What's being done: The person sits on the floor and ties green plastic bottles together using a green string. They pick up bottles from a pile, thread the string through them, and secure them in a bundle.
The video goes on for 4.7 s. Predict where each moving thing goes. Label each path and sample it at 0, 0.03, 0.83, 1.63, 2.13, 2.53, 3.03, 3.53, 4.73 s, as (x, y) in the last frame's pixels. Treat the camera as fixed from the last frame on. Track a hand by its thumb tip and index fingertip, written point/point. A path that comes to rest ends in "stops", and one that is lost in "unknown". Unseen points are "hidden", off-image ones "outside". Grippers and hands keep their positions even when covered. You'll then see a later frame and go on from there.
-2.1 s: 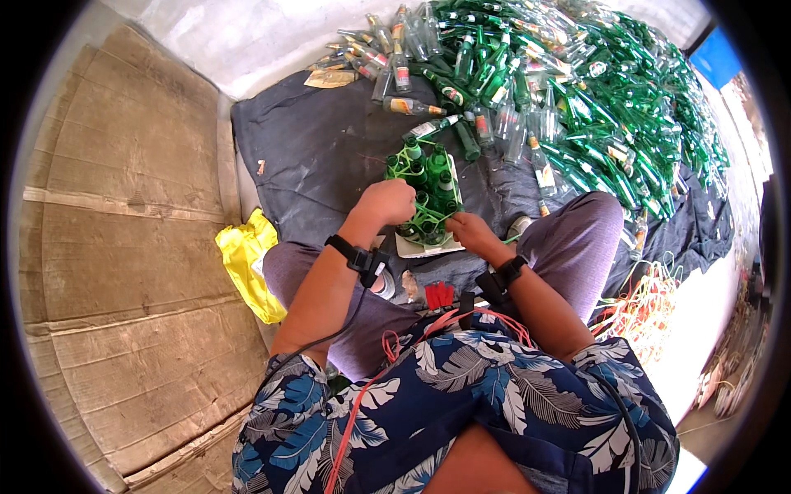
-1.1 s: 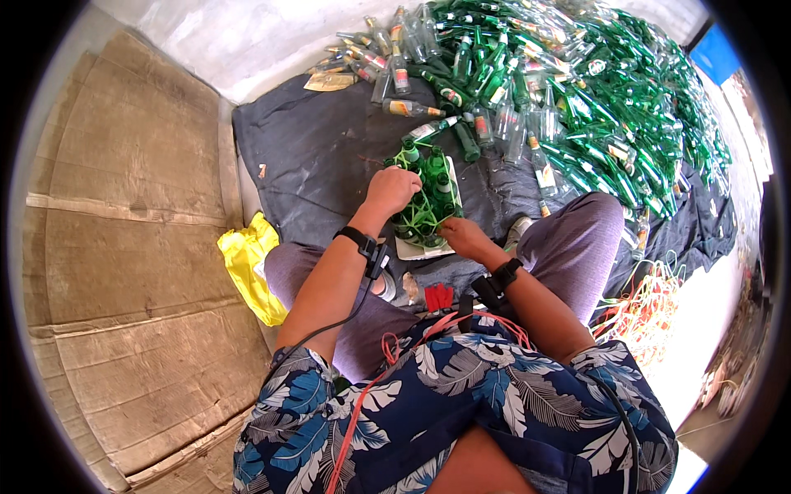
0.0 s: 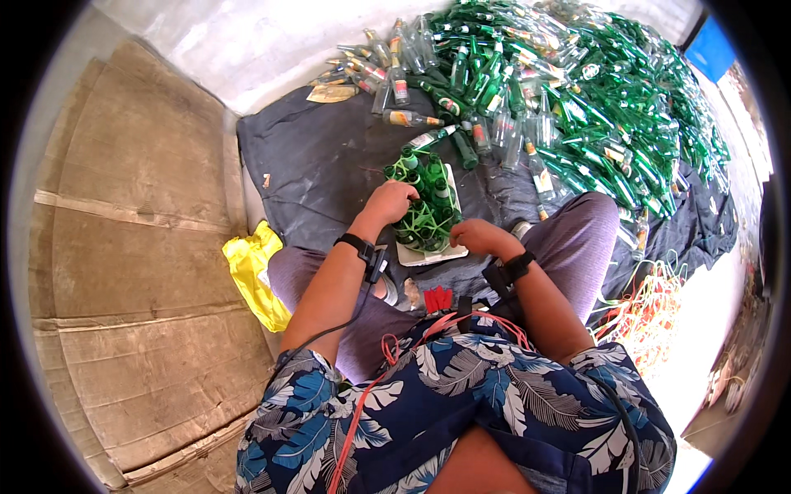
green string: (436, 226) (436, 226) (435, 224) (442, 222) (451, 210) (446, 205) (449, 208) (443, 202) (437, 215)
left hand: (406, 201)/(414, 197) (405, 201)/(413, 197) (432, 237)/(430, 226) (435, 230)/(434, 223) (441, 224)/(435, 223) (442, 222)/(434, 223) (443, 222)/(435, 223) (443, 223)/(436, 222) (394, 227)/(388, 214)
right hand: (458, 242)/(455, 244) (458, 241)/(455, 243) (451, 214)/(444, 221) (454, 220)/(460, 227) (458, 200)/(456, 204) (453, 202)/(452, 191) (458, 203)/(459, 200) (449, 197)/(457, 194) (455, 201)/(448, 199)

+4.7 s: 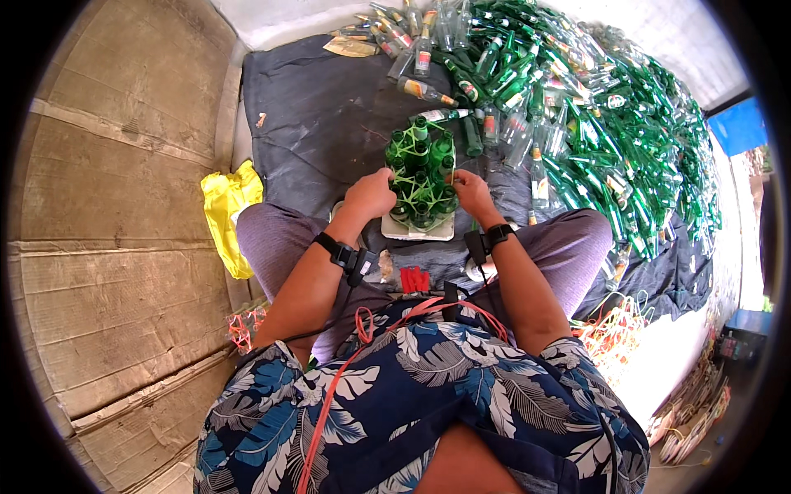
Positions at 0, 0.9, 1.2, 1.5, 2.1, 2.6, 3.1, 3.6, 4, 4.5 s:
green string: (435, 193) (429, 193) (429, 194) (430, 196) (429, 194) (429, 193) (423, 191) (428, 190) (429, 190) (418, 191)
left hand: (389, 194)/(386, 179) (386, 170)/(386, 153) (386, 176)/(383, 151) (419, 199)/(417, 194) (417, 202)/(417, 200) (419, 200)/(419, 198) (417, 203)/(418, 195) (416, 198)/(415, 197) (414, 191)/(411, 189) (398, 189)/(398, 185)
right hand: (455, 184)/(449, 180) (428, 209)/(420, 196) (428, 207)/(422, 197) (430, 207)/(426, 202) (436, 205)/(430, 205) (432, 204)/(431, 205) (423, 196)/(430, 202) (427, 200)/(422, 198) (432, 194)/(434, 201) (428, 200)/(433, 204)

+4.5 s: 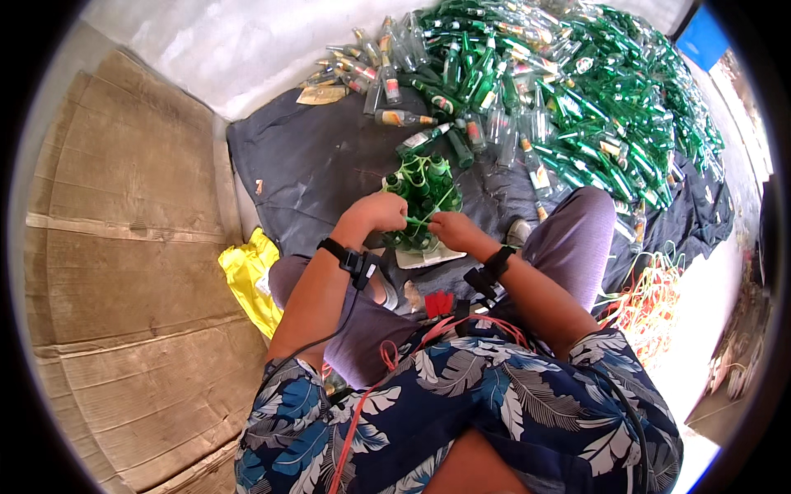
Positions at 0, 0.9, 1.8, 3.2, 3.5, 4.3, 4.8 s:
green string: (419, 221) (414, 221) (416, 221) (427, 221) (429, 226) (435, 225) (432, 216)
left hand: (399, 225)/(399, 221) (388, 195)/(387, 196) (399, 196)/(395, 193) (398, 211)/(394, 195) (424, 238)/(399, 194) stops
right hand: (430, 226)/(437, 228) (426, 230)/(429, 232) (427, 228)/(427, 230) (437, 234)/(439, 234) (437, 235)/(438, 235) (445, 234)/(444, 234) (442, 219)/(445, 224)

